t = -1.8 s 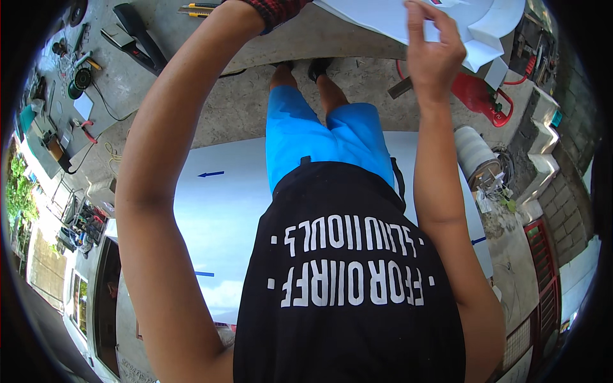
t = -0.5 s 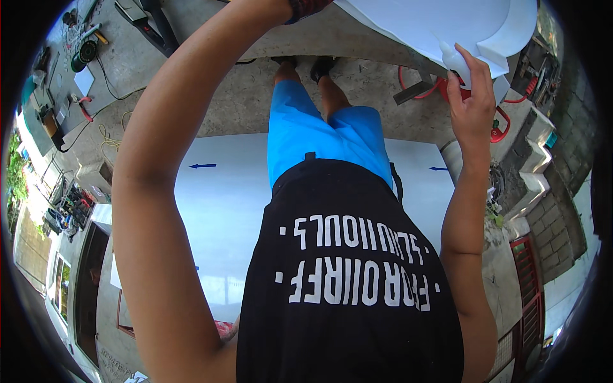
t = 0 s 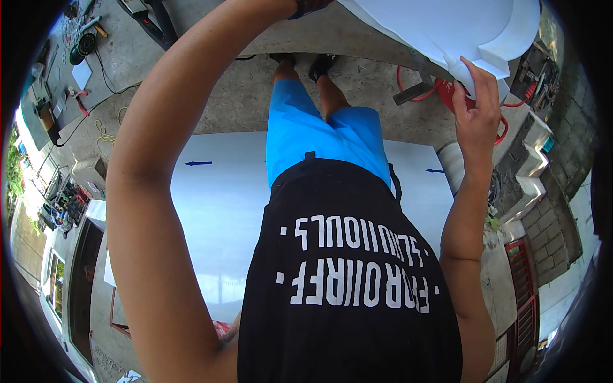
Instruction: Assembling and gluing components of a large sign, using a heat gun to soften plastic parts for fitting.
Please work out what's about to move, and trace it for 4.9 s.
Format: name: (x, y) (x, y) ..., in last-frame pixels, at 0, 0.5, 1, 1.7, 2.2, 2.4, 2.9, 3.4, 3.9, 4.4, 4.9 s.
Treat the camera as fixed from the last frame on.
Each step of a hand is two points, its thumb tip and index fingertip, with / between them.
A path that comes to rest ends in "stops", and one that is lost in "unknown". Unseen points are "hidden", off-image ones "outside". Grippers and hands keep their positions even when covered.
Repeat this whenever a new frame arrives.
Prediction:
small white glue bottle: (463, 73) (459, 69) (457, 68) (457, 70) (457, 68) (456, 67) (457, 67) (456, 66) (456, 67) (462, 68) (474, 54)
right hand: (459, 83)/(463, 59) (458, 79)/(459, 55) (459, 79)/(459, 55) (458, 78)/(460, 56) (458, 78)/(459, 54) (458, 78)/(459, 54) (458, 78)/(461, 54) (458, 77)/(460, 53) (457, 77)/(459, 54) (460, 78)/(464, 55) (469, 62)/(474, 42)

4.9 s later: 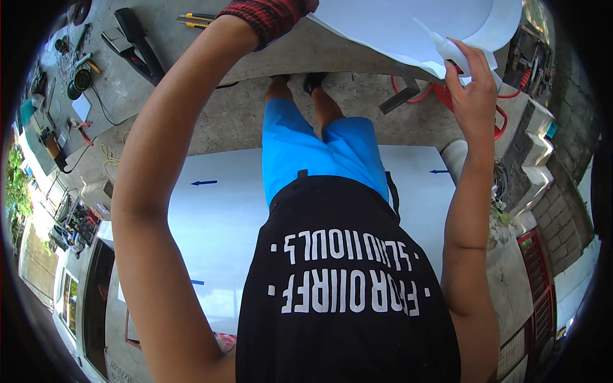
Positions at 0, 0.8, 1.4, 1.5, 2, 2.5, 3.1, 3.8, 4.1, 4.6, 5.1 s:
small white glue bottle: (452, 53) (397, 28) (390, 28) (390, 27) (388, 27) (388, 27) (392, 28) (414, 12) (390, 3) stops
left hand: (301, 9)/(302, 12) (280, 14)/(299, 13) (275, 15)/(298, 10) (274, 14)/(297, 10) (271, 16)/(295, 11) (273, 15)/(295, 12) (273, 15)/(296, 10) (294, 7)/(296, 8) (290, 3)/(290, 4) (299, 9)/outside (261, 2)/outside
right hand: (450, 62)/(452, 39) (407, 38)/(403, 20) (403, 36)/(397, 21) (404, 36)/(398, 21) (402, 35)/(394, 21) (405, 34)/(396, 20) (409, 37)/(401, 25) (399, 8)/(407, 1) (346, 28)/(360, 16) (321, 17)/(327, 17) (328, 18)/(333, 17)

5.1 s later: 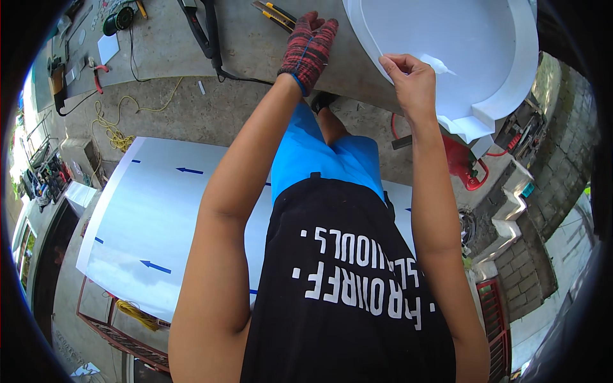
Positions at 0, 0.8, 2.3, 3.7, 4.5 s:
left hand: (335, 23)/(317, 14) (388, 60)/(350, 48) (388, 65)/(361, 56) stops
right hand: (383, 59)/(384, 59) (386, 68)/(387, 68) (387, 68)/(389, 69) (387, 74)/(393, 68) (413, 27)/(394, 24)

